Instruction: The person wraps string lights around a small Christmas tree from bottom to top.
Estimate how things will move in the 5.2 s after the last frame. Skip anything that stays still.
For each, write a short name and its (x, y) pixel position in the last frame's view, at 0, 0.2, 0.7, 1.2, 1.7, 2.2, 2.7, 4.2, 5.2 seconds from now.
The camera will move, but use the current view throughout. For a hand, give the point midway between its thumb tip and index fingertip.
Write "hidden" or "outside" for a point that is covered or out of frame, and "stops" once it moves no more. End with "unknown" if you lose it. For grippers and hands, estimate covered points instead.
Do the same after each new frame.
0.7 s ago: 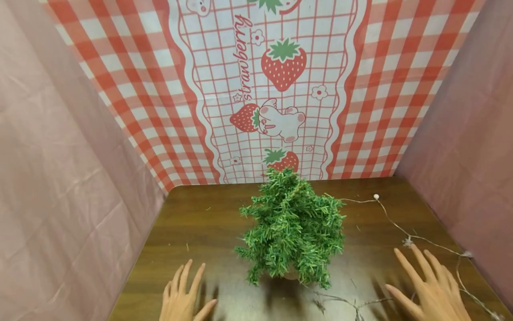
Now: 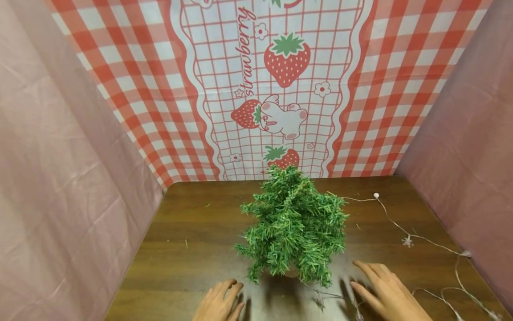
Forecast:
string lights with snowflake and ball ornaments: (410, 243) (410, 243) (409, 300) (403, 305) (329, 308) (331, 303) (331, 296) (331, 280) (353, 250)
left hand: (248, 294) (263, 299) (302, 305) (308, 309) (275, 300) (270, 299) (265, 296) (244, 268) (260, 274)
right hand: (354, 273) (337, 291) (324, 304) (317, 315) (342, 312) (354, 308) (361, 303) (358, 286) (373, 252)

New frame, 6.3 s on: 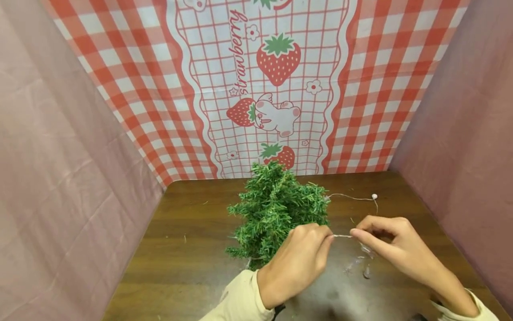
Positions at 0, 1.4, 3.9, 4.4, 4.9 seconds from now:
string lights with snowflake and ball ornaments: (346, 236) (375, 237) hidden (367, 204) (347, 192)
left hand: (337, 238) (323, 242) (210, 160) (213, 155) (226, 142)
right hand: (362, 236) (456, 219) unknown

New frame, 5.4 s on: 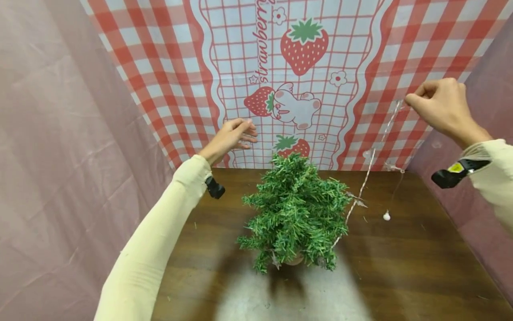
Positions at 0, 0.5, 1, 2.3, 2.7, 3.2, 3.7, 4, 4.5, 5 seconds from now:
string lights with snowflake and ball ornaments: (370, 169) (358, 161) (337, 151) (308, 120) (299, 122) (292, 126) (288, 127) (294, 130) (297, 135) (300, 130)
left hand: (258, 126) (280, 121) (290, 106) (281, 124) (268, 123) (255, 124) (248, 128) (245, 132) (234, 137) (230, 141)
right hand: (411, 103) (390, 95) (347, 94) (338, 128) (343, 132) (347, 129) (348, 129) (353, 138) (375, 138) (402, 121)

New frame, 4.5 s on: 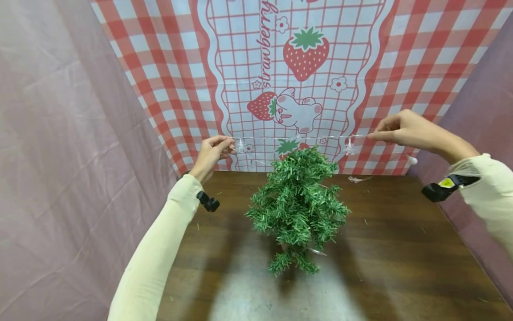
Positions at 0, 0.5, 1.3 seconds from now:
string lights with snowflake and ball ornaments: (300, 137) (302, 133) (312, 125)
left hand: (238, 140) (234, 144) (228, 150)
right hand: (375, 141) (401, 124) (404, 97)

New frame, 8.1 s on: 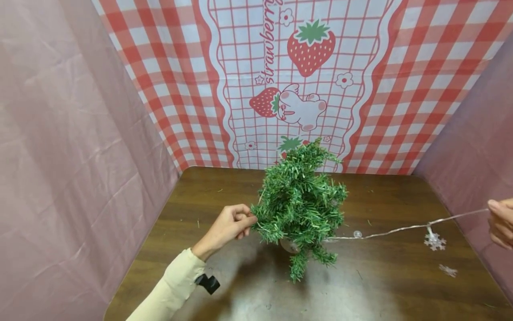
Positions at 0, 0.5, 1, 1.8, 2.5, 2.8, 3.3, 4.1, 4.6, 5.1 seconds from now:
string lights with snowflake and ball ornaments: (358, 236) (362, 233) (368, 221) (374, 206) (372, 187) (370, 174) (351, 160) (326, 149) (295, 132) (291, 129)
left hand: (261, 219) (259, 218) (248, 213) (247, 193) (253, 160) (256, 153) (263, 134) (278, 133) (295, 128) (294, 135)
right hand: (500, 212) (498, 208) (493, 188) (471, 161) (426, 139) (410, 132) (367, 122) (317, 125) (299, 121) (298, 126)

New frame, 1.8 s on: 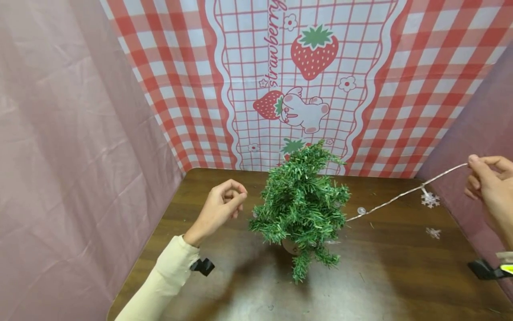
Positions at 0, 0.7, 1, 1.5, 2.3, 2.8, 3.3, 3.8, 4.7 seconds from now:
string lights with snowflake and ball ornaments: (377, 208) (374, 189) (372, 176) (353, 162) (329, 151) (299, 134) (294, 131) (300, 139) (304, 139)
left hand: (251, 193) (257, 161) (259, 154) (267, 136) (282, 135) (299, 130) (297, 137) (295, 139) (285, 145)
right hand: (473, 164) (428, 142) (412, 135) (369, 125) (320, 128) (302, 123) (301, 128) (310, 138) (344, 139)

